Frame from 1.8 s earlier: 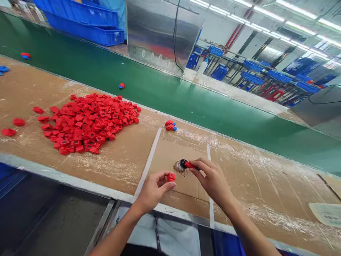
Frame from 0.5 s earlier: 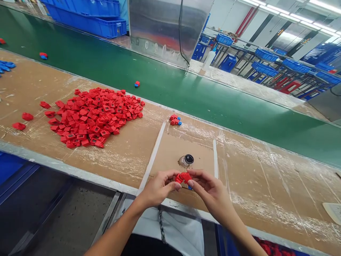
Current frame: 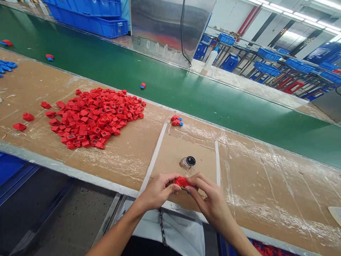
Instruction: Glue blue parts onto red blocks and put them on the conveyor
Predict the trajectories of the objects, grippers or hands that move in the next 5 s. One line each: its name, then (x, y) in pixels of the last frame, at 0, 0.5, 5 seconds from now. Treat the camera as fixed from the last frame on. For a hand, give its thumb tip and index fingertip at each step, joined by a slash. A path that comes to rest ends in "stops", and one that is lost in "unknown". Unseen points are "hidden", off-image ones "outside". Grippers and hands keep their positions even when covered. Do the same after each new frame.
left hand: (183, 186)/(188, 186) (184, 186)/(188, 183) (146, 204)/(142, 196)

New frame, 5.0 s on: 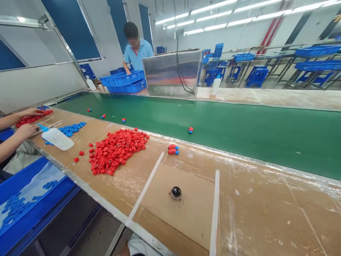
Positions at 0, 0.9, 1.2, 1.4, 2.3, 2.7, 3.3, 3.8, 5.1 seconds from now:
red block: hidden hidden hidden hidden (153, 179) (156, 188) (159, 206) (160, 206) (162, 203)
red piece with blue tip: (191, 130) (191, 130) (190, 133) (195, 139) (226, 227) (218, 220) (155, 193) (148, 192) (150, 190)

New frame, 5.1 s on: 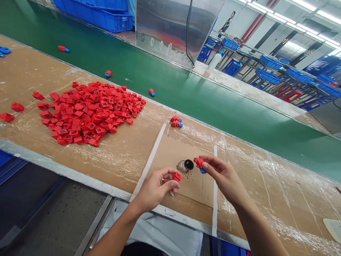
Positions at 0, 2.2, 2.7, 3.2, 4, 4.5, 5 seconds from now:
red block: (176, 176) hidden hidden (177, 184) hidden hidden hidden
red block: hidden hidden hidden hidden hidden (84, 145) (142, 142)

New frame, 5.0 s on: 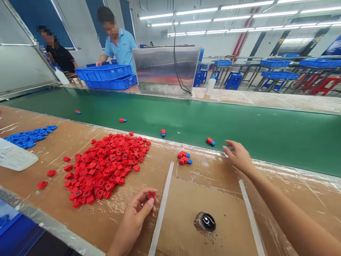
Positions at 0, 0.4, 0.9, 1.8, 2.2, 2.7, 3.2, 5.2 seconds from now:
red block: (152, 196) (155, 204) (183, 222) (192, 247) (193, 248) outside outside hidden
red piece with blue tip: (210, 142) (222, 146) (287, 252) outside outside outside outside hidden
left hand: (154, 198)/(156, 193) (158, 206)/(157, 202) (189, 230)/(187, 219) outside outside/(201, 239) outside outside (149, 184)/(149, 186)
right hand: (217, 143)/(219, 140) (220, 146)/(219, 146) (271, 220)/(252, 206) (226, 237)/(217, 230) (225, 238)/(215, 229) (229, 250)/(220, 237) outside unknown

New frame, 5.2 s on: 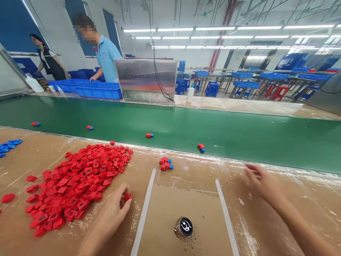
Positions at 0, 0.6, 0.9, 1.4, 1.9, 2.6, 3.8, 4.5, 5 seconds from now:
red block: (127, 197) (124, 211) (122, 218) (122, 225) (140, 244) outside outside outside hidden
red piece with blue tip: (201, 148) (204, 153) (209, 183) outside outside outside outside outside hidden
left hand: (129, 197)/(128, 199) (123, 221)/(131, 209) (122, 219)/(127, 208) (124, 227)/(128, 220) (145, 254)/(146, 239) outside outside outside (124, 173)/(121, 170)

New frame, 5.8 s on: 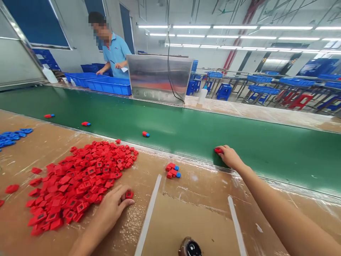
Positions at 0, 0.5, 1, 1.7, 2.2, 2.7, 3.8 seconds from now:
red block: (129, 194) (154, 236) outside outside outside outside outside
red piece with blue tip: (218, 151) (240, 205) outside outside outside outside outside
left hand: (132, 197)/(130, 198) (159, 248)/(158, 233) outside outside outside outside outside
right hand: (219, 152)/(214, 150) (237, 200)/(231, 189) outside/(208, 252) outside outside outside outside

